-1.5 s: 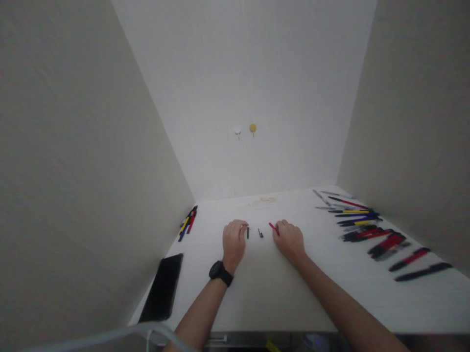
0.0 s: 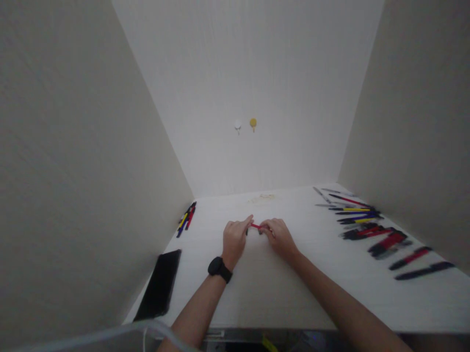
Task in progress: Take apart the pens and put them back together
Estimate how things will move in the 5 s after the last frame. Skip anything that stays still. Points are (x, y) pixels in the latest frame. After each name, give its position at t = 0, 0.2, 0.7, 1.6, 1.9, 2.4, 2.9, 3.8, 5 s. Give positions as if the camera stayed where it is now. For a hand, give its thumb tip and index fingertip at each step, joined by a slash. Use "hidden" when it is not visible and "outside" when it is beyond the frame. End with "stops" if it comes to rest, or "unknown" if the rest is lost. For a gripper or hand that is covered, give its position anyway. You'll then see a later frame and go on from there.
red pen barrel: (258, 226) (261, 223) (270, 222) (268, 222) (268, 223) (265, 220) (260, 226) (260, 229) (268, 220)
thin ink refill: hidden hidden hidden (235, 228) (232, 220) (246, 225) (241, 221) (249, 224) (255, 211)
left hand: (249, 226)/(252, 217) (245, 225)/(250, 215) (230, 218)/(234, 223) (229, 229)/(230, 230) (226, 226)/(229, 225) (244, 222)/(244, 224) (235, 218)/(233, 219) (245, 222)/(245, 223) (240, 228)/(239, 231)
right hand: (262, 228)/(261, 231) (265, 226)/(264, 228) (271, 220)/(271, 222) (268, 223)/(268, 224) (269, 222)/(269, 223) (270, 224)/(267, 222) (265, 228)/(261, 228) (262, 229)/(259, 230) (270, 223)/(266, 220)

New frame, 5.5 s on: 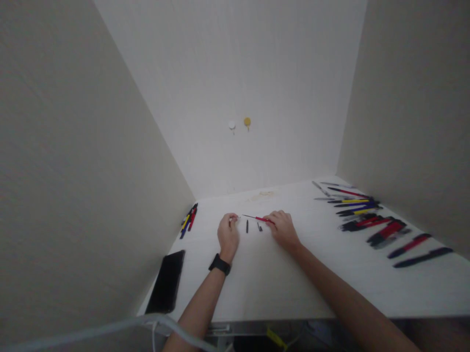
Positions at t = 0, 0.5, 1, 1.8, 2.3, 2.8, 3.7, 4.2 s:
thin ink refill: (250, 216) (247, 219) (249, 221) (253, 208) (253, 209) (257, 209) stops
black pen grip section: (248, 226) (248, 226) (248, 226) (247, 224) hidden hidden (230, 214) (234, 219)
left hand: (234, 219)/(237, 218) (235, 219)/(238, 218) (242, 221)/(243, 219) (249, 227)/(248, 223) (241, 226)/(246, 226) (245, 227)/(246, 225) (230, 216)/(235, 216) (232, 216)/(232, 217)

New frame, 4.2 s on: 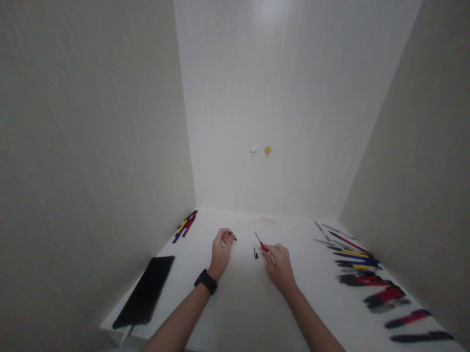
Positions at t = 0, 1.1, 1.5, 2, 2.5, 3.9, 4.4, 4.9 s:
red pen barrel: (264, 248) (262, 253) (262, 251) (262, 252) (262, 252) (261, 256) (260, 258) (257, 253)
thin ink refill: (258, 238) (247, 243) (248, 241) (247, 243) (247, 243) hidden hidden hidden
black pen grip section: (234, 238) (236, 238) (234, 236) (235, 236) (236, 237) (247, 248) stops
left hand: (233, 235)/(232, 236) (232, 234)/(232, 236) (231, 233)/(231, 235) (233, 233)/(232, 235) (232, 233)/(231, 236) (245, 245)/(243, 244) stops
right hand: (264, 251)/(261, 247) (261, 254)/(257, 251) (261, 253)/(258, 250) (261, 253)/(257, 252) (260, 254)/(257, 252) (257, 257)/(254, 255) (256, 256)/(254, 257) (259, 253)/(254, 253)

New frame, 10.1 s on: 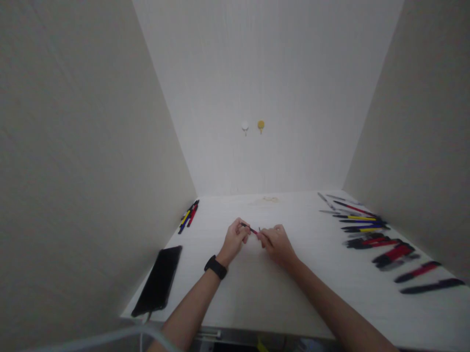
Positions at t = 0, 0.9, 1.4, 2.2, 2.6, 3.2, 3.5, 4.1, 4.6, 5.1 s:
red pen barrel: (261, 236) (262, 237) (261, 239) (271, 224) (272, 226) (268, 225) (267, 227) (265, 227) (266, 227) (270, 230)
black pen grip section: (251, 230) (251, 230) (250, 232) (261, 213) (276, 213) (283, 223) (286, 219) (284, 220) (285, 219) (280, 216)
black pen clicker cap with clip: hidden hidden hidden hidden (254, 233) (254, 230) (254, 228) (255, 230) (257, 231) (262, 238)
left hand: (250, 226)/(247, 228) (249, 225)/(248, 228) (248, 227)/(248, 231) (259, 240)/(262, 239) (252, 235)/(256, 234) (250, 232)/(251, 232) (251, 232)/(251, 232) (253, 234)/(253, 232) (255, 234)/(255, 233) (260, 243)/(261, 239)
right hand: (258, 233)/(260, 241) (257, 235)/(260, 242) (256, 237)/(260, 246) (270, 223)/(270, 227) (271, 223)/(272, 226) (271, 222)/(271, 224) (272, 220)/(273, 224) (270, 221)/(271, 223) (272, 221)/(272, 224) (270, 223)/(269, 230)

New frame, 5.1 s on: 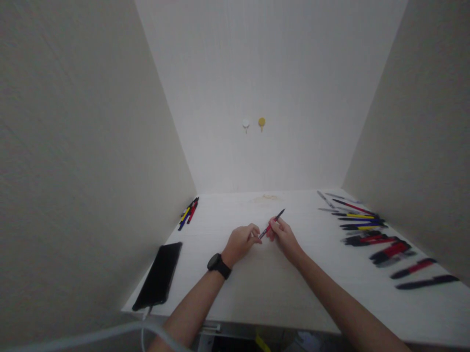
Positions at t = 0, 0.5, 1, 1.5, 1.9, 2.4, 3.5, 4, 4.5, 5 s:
red pen barrel: (269, 227) (278, 223) (297, 223) (314, 222) (331, 234) (332, 229) stops
black pen grip section: (281, 213) (278, 207) (295, 210) (319, 216) (316, 216) (328, 216) stops
black pen clicker cap with clip: (262, 235) hidden hidden hidden (336, 241) stops
red and black pen: (192, 212) (192, 212) (192, 212) (192, 212) (192, 212) (192, 212) (192, 212) (196, 211) (204, 216) (220, 215)
left hand: (260, 240)/(261, 236) (262, 241)/(262, 242) (262, 241)/(261, 246) (263, 242)/(261, 247) (263, 241)/(260, 247) (263, 241)/(259, 248) (213, 221)/(200, 218) (208, 221)/(198, 220) (209, 221)/(208, 222) (213, 223)/(216, 220)
right hand: (270, 220)/(268, 227) (278, 216)/(273, 218) (299, 222)/(296, 214) (295, 224)/(293, 223) (299, 223)/(306, 222) (291, 223)/(298, 223) (273, 230)/(280, 220) stops

